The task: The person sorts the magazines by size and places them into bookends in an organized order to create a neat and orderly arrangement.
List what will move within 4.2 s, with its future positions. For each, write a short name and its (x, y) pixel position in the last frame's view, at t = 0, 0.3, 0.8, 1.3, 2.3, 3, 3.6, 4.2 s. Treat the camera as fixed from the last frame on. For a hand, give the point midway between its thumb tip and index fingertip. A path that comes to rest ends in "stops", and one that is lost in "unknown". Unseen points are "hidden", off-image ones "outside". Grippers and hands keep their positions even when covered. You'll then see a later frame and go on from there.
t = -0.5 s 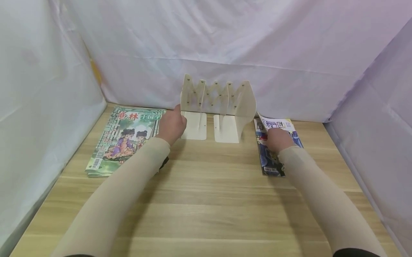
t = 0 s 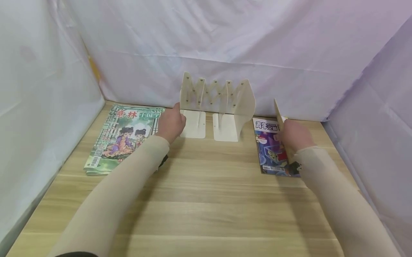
magazine with blue front and yellow back cover: (283, 127) (288, 125) (286, 118) (284, 107) (300, 90) (308, 90) (309, 97) (295, 99)
right hand: (284, 134) (293, 129) (303, 125) (304, 119) (306, 123) (310, 132) (312, 142) (300, 141)

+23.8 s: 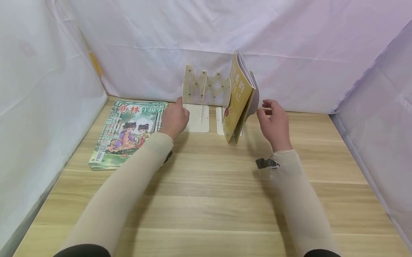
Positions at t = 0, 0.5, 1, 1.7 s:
right hand: (263, 104) (257, 98) (257, 103) (258, 104)

